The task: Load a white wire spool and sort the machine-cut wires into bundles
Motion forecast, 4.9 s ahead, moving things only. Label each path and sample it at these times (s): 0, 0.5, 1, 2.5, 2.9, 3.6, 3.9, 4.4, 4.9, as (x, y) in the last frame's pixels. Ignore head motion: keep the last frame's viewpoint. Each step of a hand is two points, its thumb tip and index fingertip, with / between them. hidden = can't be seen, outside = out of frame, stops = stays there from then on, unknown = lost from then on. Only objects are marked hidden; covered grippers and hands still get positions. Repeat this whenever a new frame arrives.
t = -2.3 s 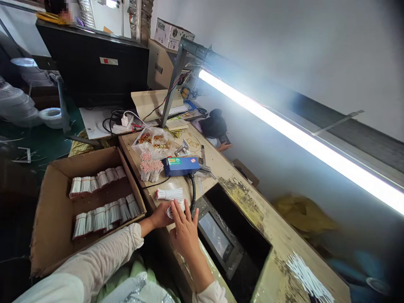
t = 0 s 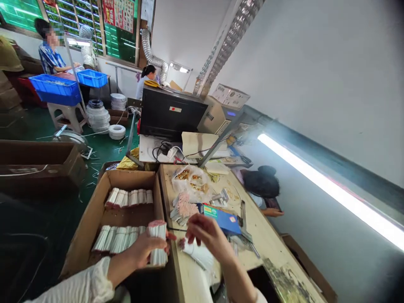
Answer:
bundle of white cut wires: (158, 243) outside outside (162, 265) (169, 279) outside outside outside outside
T-shaped metal scraper: (235, 244) (235, 244) (235, 244) (236, 251) outside outside outside outside outside
rubber band: (185, 221) outside outside (163, 255) hidden hidden hidden hidden (192, 301)
left hand: (165, 246)/(167, 238) outside outside (173, 265)/(171, 252) (181, 284)/(179, 266) outside/(194, 293) outside/(196, 295) outside/(196, 293) outside/(200, 300)
right hand: (189, 219)/(189, 223) outside/(252, 276) outside (237, 267)/(236, 271) outside outside outside outside outside

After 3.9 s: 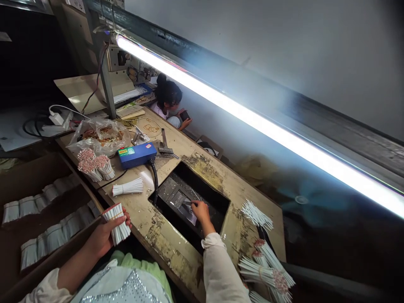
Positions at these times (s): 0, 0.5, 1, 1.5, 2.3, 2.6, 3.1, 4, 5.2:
bundle of white cut wires: (117, 224) (116, 222) (120, 224) (121, 218) (157, 235) (186, 205) (179, 198) (172, 209) (172, 216)
T-shaped metal scraper: (185, 202) (199, 216) (186, 179) (161, 162) stops
left hand: (128, 217)/(125, 210) (126, 217)/(125, 209) (129, 219)/(130, 210) (132, 221)/(131, 209) (161, 243)/(165, 221) (146, 215)/(145, 213) (145, 217)/(144, 214) (154, 207)/(153, 207) (148, 222)/(159, 218)
right hand: (194, 205)/(191, 202) (209, 219)/(205, 217) (196, 188)/(194, 186) (160, 171)/(163, 170) (163, 222)/(162, 223) (189, 200)/(191, 203) (182, 196)/(185, 197) (180, 205)/(180, 204) (181, 212)/(181, 211)

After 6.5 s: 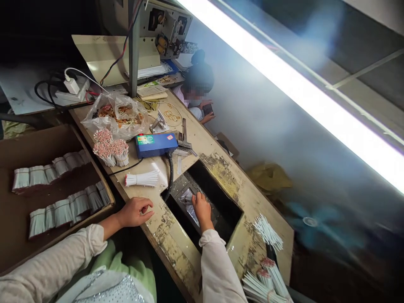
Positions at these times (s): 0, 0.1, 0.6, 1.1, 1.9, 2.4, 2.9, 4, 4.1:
bundle of white cut wires: (189, 198) (189, 198) (189, 197) (189, 228) (184, 224) (188, 219) (199, 218) (199, 209) (199, 209)
left hand: (152, 212)/(152, 209) (152, 212)/(152, 210) (152, 212)/(152, 210) (153, 212)/(151, 209) (197, 246)/(195, 216) (199, 232)/(195, 215) (192, 240)/(188, 207) (156, 213)/(158, 207) (156, 213)/(158, 207)
right hand: (194, 197)/(196, 198) (194, 196)/(196, 198) (192, 195)/(195, 196) (194, 231)/(195, 235) (193, 226)/(182, 214) unknown

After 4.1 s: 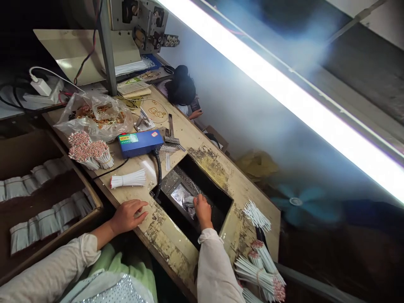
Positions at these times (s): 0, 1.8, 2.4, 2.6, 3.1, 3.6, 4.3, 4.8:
bundle of white cut wires: (191, 202) (159, 227) (159, 243) (161, 246) (165, 242) (168, 235) (166, 237) (163, 235)
left hand: (145, 212)/(148, 205) (165, 268)/(176, 224) (168, 290)/(179, 244) (174, 290)/(178, 261) (179, 293)/(178, 258) (182, 272)/(174, 258) (181, 283)/(176, 256) (177, 280)/(174, 255)
right hand: (195, 198)/(197, 199) (161, 234)/(154, 230) (142, 254)/(144, 230) (142, 258)/(144, 228) (144, 257)/(142, 230) (144, 258)/(143, 240) (143, 251)/(142, 237) (143, 251)/(140, 242)

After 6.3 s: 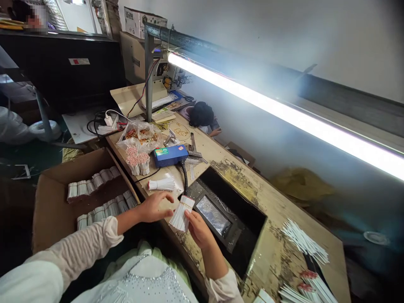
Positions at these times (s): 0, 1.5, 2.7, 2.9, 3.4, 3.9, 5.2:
bundle of white cut wires: (182, 214) (174, 210) (165, 201) (164, 201) (164, 202) (166, 200) (168, 208)
rubber band: (186, 205) (172, 212) hidden hidden hidden hidden hidden
left hand: (175, 218)/(178, 207) (178, 232)/(182, 221) (174, 207)/(173, 199) (171, 213)/(170, 194) (169, 211)/(168, 193) (175, 204)/(173, 199) (175, 208)/(178, 203)
right hand: (184, 210)/(175, 211) (173, 208)/(169, 204) (179, 221)/(177, 217) (175, 217)/(176, 206) (169, 213)/(167, 197) (175, 212)/(179, 199) (164, 226)/(159, 216)

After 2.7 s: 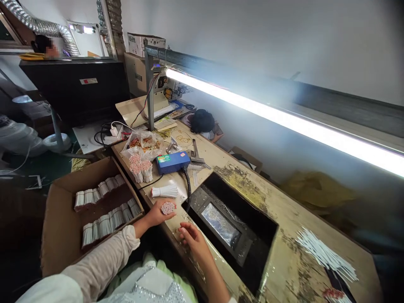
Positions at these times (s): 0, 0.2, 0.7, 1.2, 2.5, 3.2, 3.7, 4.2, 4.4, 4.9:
T-shaped metal scraper: (194, 171) (194, 171) (194, 171) (194, 171) (194, 171) (194, 171) (195, 172) (209, 181) (219, 204) (212, 209)
left hand: (176, 214)/(175, 206) (174, 221)/(173, 202) (172, 219)/(171, 201) (178, 212)/(176, 206) (177, 215)/(181, 210) (179, 215)/(178, 205) (178, 217)/(175, 197) stops
right hand: (182, 229)/(180, 226) (178, 225)/(179, 213) (172, 221)/(170, 205) (179, 220)/(182, 207) (166, 234)/(161, 224) (183, 222)/(180, 220) (195, 183)/(199, 181) (219, 194)/(219, 192) (233, 214)/(231, 213) (222, 214)/(219, 211)

